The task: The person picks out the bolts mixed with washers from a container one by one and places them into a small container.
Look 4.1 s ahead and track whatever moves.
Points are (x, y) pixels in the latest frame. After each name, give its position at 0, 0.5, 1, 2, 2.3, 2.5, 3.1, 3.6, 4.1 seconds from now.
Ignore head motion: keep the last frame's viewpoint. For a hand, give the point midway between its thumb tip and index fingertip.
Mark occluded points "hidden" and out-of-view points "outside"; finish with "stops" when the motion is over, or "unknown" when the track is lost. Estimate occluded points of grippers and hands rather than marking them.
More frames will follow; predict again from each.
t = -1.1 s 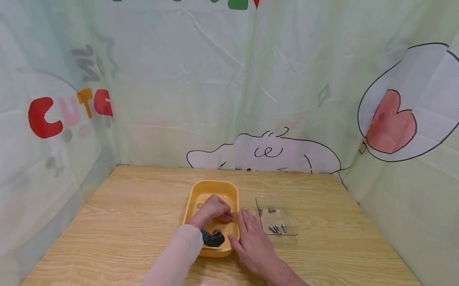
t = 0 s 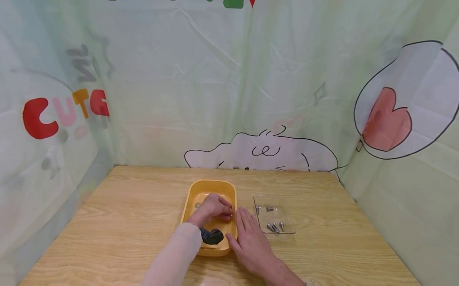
small silver bolt: (232, 214) (232, 206) (239, 204) (258, 208) (263, 211) (265, 211) (275, 215) hidden hidden
left hand: (243, 208) (243, 200) (251, 197) (269, 202) (274, 206) (277, 205) (285, 209) (287, 211) (280, 207)

